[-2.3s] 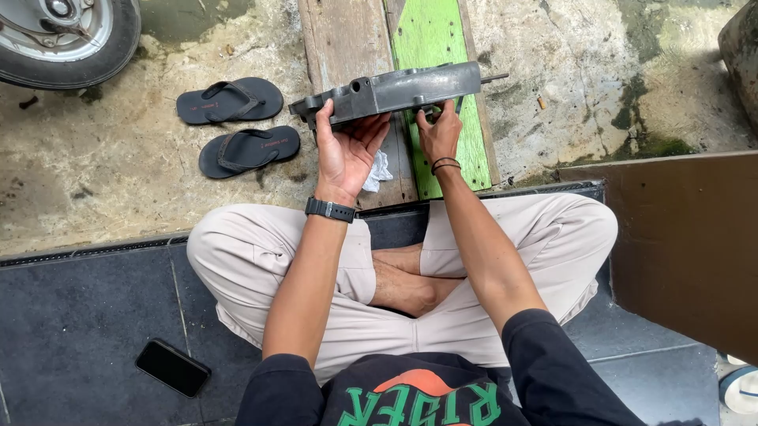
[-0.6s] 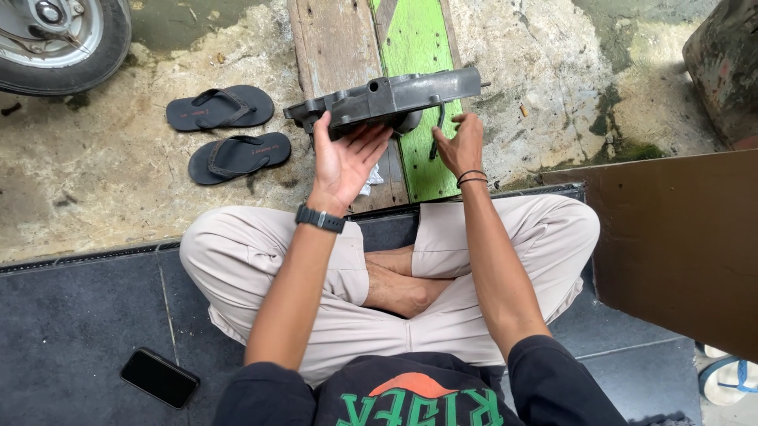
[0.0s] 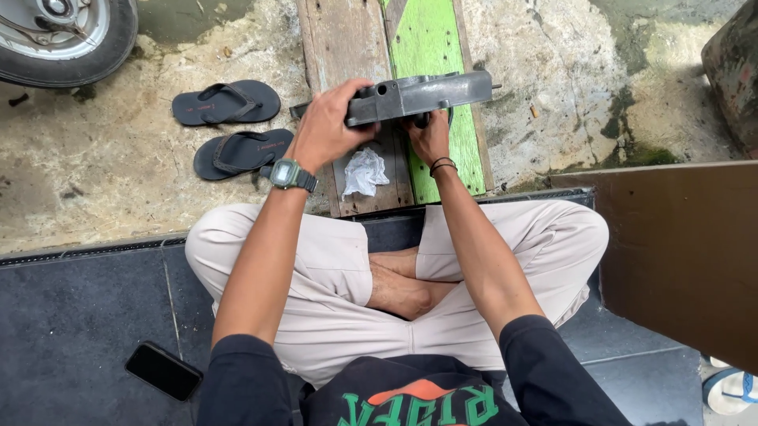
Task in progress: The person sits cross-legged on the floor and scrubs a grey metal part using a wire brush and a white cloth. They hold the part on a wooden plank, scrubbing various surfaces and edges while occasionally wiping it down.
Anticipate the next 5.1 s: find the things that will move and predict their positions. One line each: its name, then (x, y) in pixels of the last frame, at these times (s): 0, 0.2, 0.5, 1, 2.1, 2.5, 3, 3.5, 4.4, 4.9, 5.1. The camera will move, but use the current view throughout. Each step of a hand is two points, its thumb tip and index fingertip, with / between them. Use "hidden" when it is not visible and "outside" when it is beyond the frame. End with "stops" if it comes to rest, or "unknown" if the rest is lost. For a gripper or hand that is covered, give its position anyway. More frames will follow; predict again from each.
grey metal engine cover: (397, 99) (402, 102) (404, 113) (407, 117) (404, 132) (408, 123) stops
black wire brush: (451, 116) (451, 116) (451, 116) (451, 116) (570, 138) (499, 135) (493, 119) (498, 131) (440, 141) (449, 143) (446, 145)
white cloth: (365, 173) (365, 173) (365, 173) (365, 173) (365, 173) (365, 173) (365, 173) (365, 173) (378, 172) (323, 120) (358, 129)
left hand: (383, 131)/(376, 88) (374, 130)/(378, 86) (385, 141)/(382, 103) (387, 149)/(388, 100) (325, 134)/(299, 146) (380, 161)/(359, 100) (400, 151)/(391, 106) (306, 113)/(338, 83) (368, 181)/(368, 170) (318, 133)/(321, 109) (348, 117)/(347, 122)
right hand: (403, 119)/(417, 110) (408, 119)/(420, 110) (416, 132)/(425, 124) (452, 134)/(465, 125) (585, 144)/(585, 151) (501, 156)/(500, 130) (509, 151)/(504, 128) (509, 155)/(506, 134) (459, 177)/(449, 147) stops

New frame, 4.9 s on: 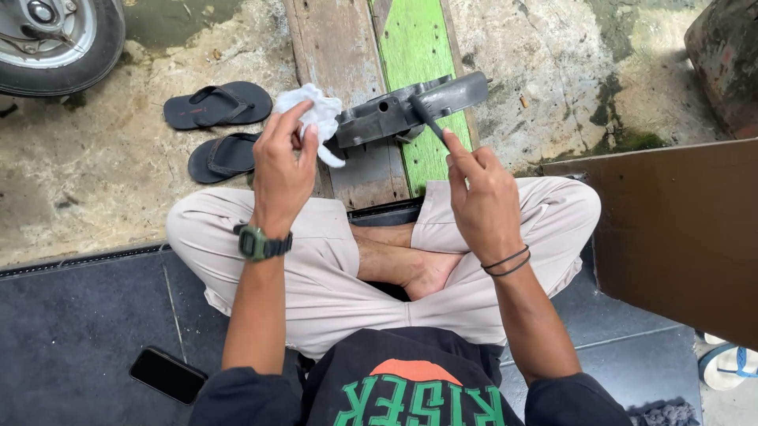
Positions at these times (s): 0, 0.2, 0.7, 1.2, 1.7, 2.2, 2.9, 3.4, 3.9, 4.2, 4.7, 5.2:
black wire brush: (437, 131) (435, 134) (434, 135) (444, 132) (454, 133) (463, 133) (482, 100) (440, 114) (433, 121) stops
white cloth: (311, 114) (347, 122) (380, 116) (373, 114) (366, 113) stops
left hand: (306, 127)/(308, 103) (336, 110)/(336, 115) (382, 138)/(378, 111) (383, 142)/(370, 110) (374, 139)/(364, 112) (384, 146)/(365, 108) (377, 144)/(366, 107) (385, 145)/(366, 115) stops
right hand: (453, 162)/(443, 134) (450, 166)/(440, 137) (451, 170)/(441, 139) (458, 164)/(448, 134) (469, 160)/(462, 131) (469, 158)/(465, 135) (461, 90)/(490, 101) (437, 122)/(444, 120) (429, 132)/(434, 129) (427, 126)/(438, 127) stops

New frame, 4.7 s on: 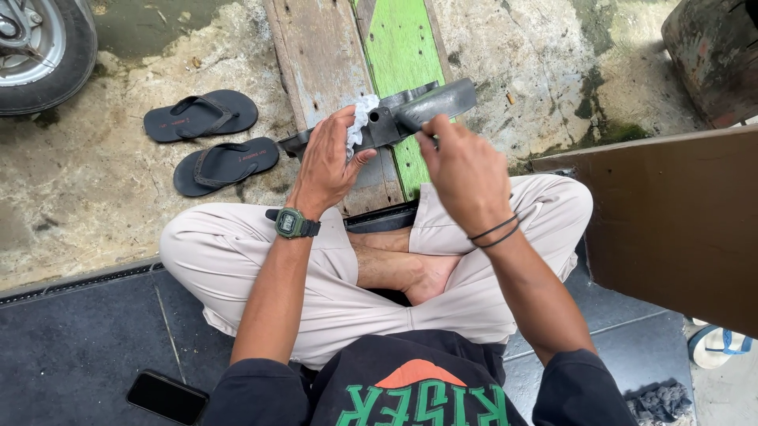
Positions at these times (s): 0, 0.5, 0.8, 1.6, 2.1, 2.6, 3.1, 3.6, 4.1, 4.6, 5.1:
black wire brush: (425, 133) (424, 128) (513, 94) (676, 85) (645, 56) (617, 29) (591, 5) (519, 45) (468, 129) (500, 99) (482, 107)
white cloth: (360, 118) (359, 117) (359, 121) (368, 102) (364, 109) (367, 102) (371, 104) stops
left hand: (380, 150)/(357, 124) (379, 149)/(356, 124) (378, 150)/(355, 114) (360, 134)/(361, 99) (357, 143)/(358, 101) (366, 137)/(364, 98) (376, 129)/(369, 98) (405, 149)/(370, 99) (401, 144)/(365, 105) stops
right hand: (425, 135)/(435, 133) (422, 132)/(431, 130) (507, 100)/(510, 91) (657, 114)/(656, 88) unknown

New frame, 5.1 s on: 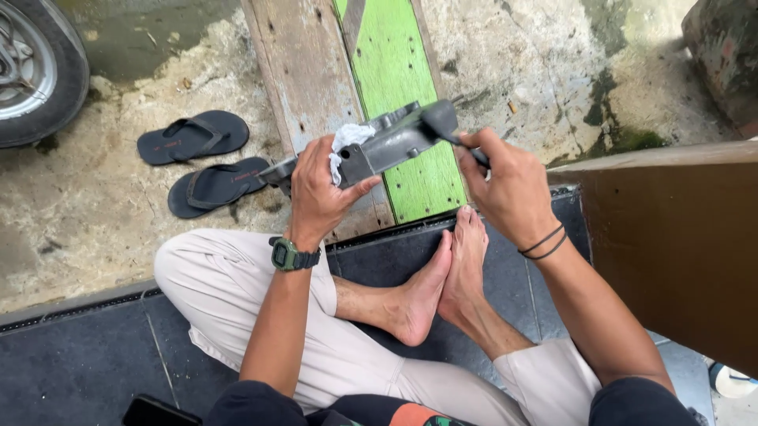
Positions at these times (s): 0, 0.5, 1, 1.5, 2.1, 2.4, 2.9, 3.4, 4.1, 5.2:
black wire brush: (459, 143) (456, 144) (477, 132) (450, 157) (457, 148) (458, 145) (473, 133) (420, 158) (400, 176) (403, 161)
right hand: (461, 153)/(464, 146) (462, 157)/(465, 149) (473, 148)/(475, 141) (458, 166)/(461, 160) (462, 159)/(465, 155) (461, 156)/(464, 152) (468, 151)/(471, 147) (416, 178)/(424, 174) (411, 189)/(417, 181) (410, 171)/(420, 166)

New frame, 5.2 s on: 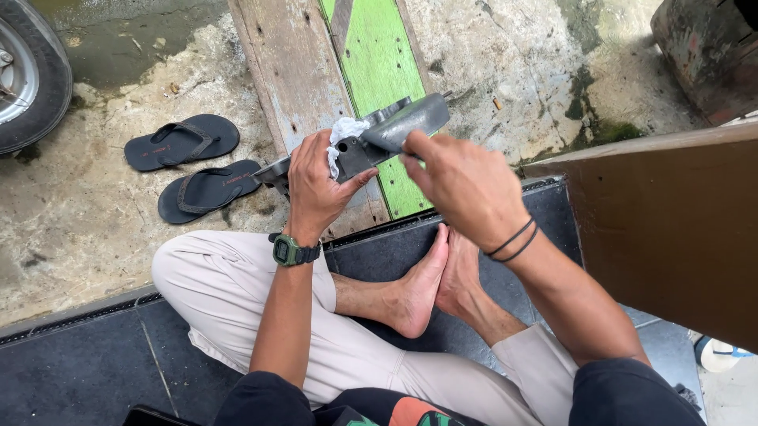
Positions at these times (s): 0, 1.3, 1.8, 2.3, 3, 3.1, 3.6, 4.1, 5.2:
black wire brush: (400, 151) (449, 120) (462, 116) (453, 129) (457, 128) (442, 141) (450, 130) (463, 123) (458, 118)
right hand: (408, 160)/(417, 155) (450, 130)/(456, 129) (458, 133)/(461, 131) (452, 139)/(457, 137) (454, 140)/(460, 136) (446, 145)/(453, 142) (452, 139)/(459, 139) (456, 135)/(464, 133) (448, 141)/(457, 136)

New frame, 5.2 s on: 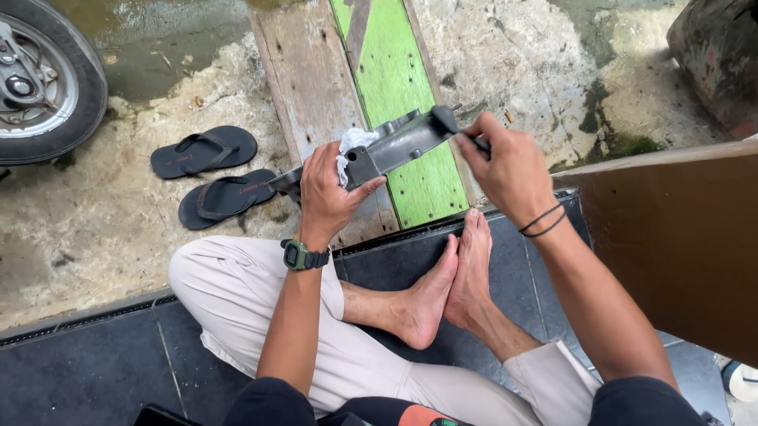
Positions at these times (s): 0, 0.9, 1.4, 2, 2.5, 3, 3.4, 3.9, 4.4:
black wire brush: (463, 134) (467, 140) (454, 141) (463, 135) (440, 152) (447, 144) (456, 141) (459, 138) (462, 137)
right hand: (454, 156)/(463, 151) (462, 148)/(471, 146) (452, 155)/(460, 152) (455, 152)/(461, 151) (439, 159)/(449, 156) (447, 153)/(459, 151) (455, 147)/(465, 147) (459, 142)/(465, 143) (462, 142)/(470, 143)

